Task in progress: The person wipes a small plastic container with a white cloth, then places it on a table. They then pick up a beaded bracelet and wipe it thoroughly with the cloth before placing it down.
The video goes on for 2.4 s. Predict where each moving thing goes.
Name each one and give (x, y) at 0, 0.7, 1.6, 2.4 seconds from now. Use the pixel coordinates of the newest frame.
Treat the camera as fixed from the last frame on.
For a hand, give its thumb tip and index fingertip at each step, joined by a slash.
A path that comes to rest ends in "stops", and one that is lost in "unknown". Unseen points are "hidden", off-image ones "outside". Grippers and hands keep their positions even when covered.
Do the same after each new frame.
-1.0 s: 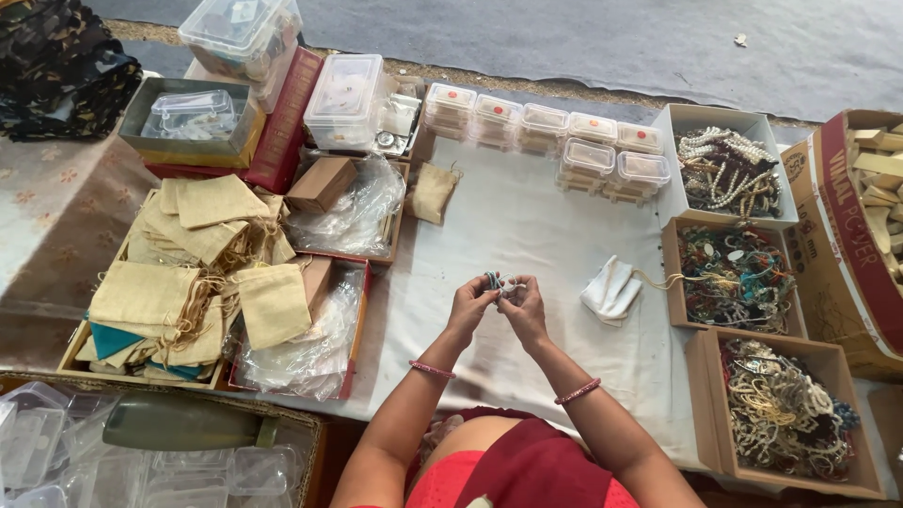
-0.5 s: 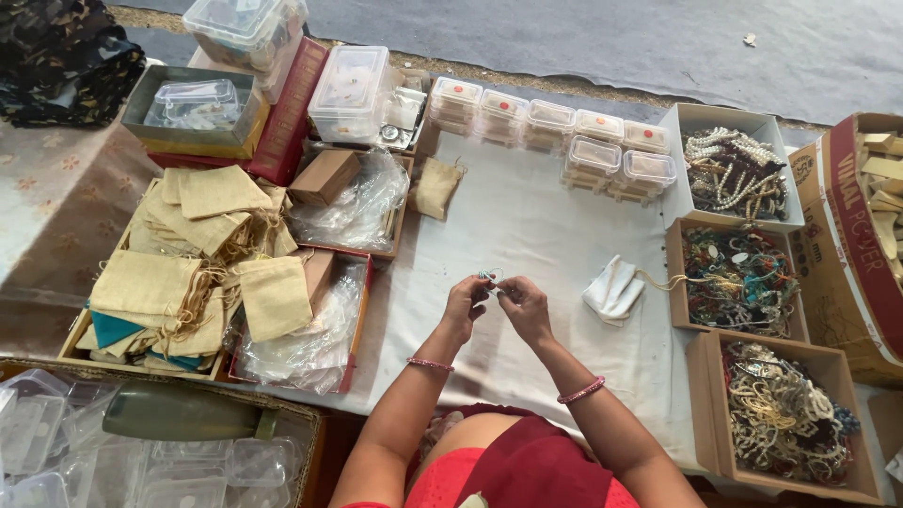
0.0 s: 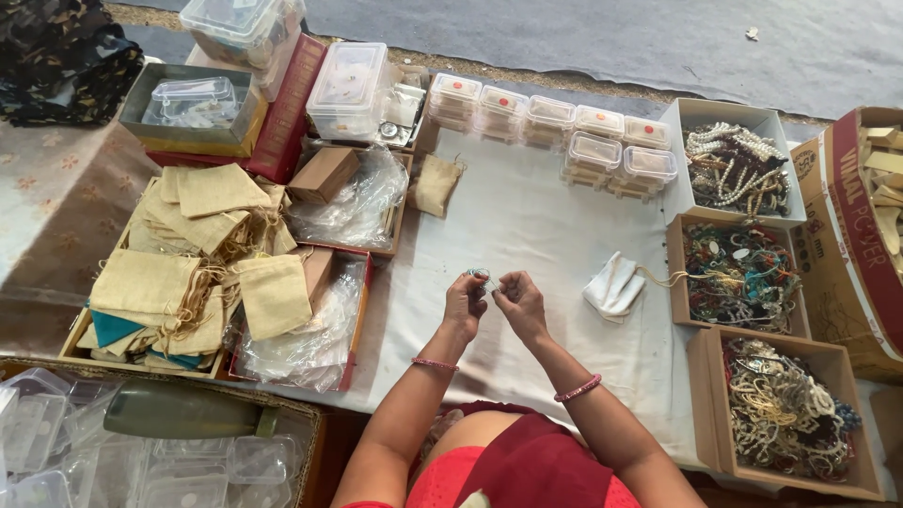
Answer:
left hand: (479, 279)/(477, 278) (483, 276)/(480, 279) (490, 284)/(492, 288) (482, 295)/(474, 291)
right hand: (495, 291)/(502, 282) (505, 289)/(512, 283) (491, 299)/(493, 291) (491, 285)/(483, 288)

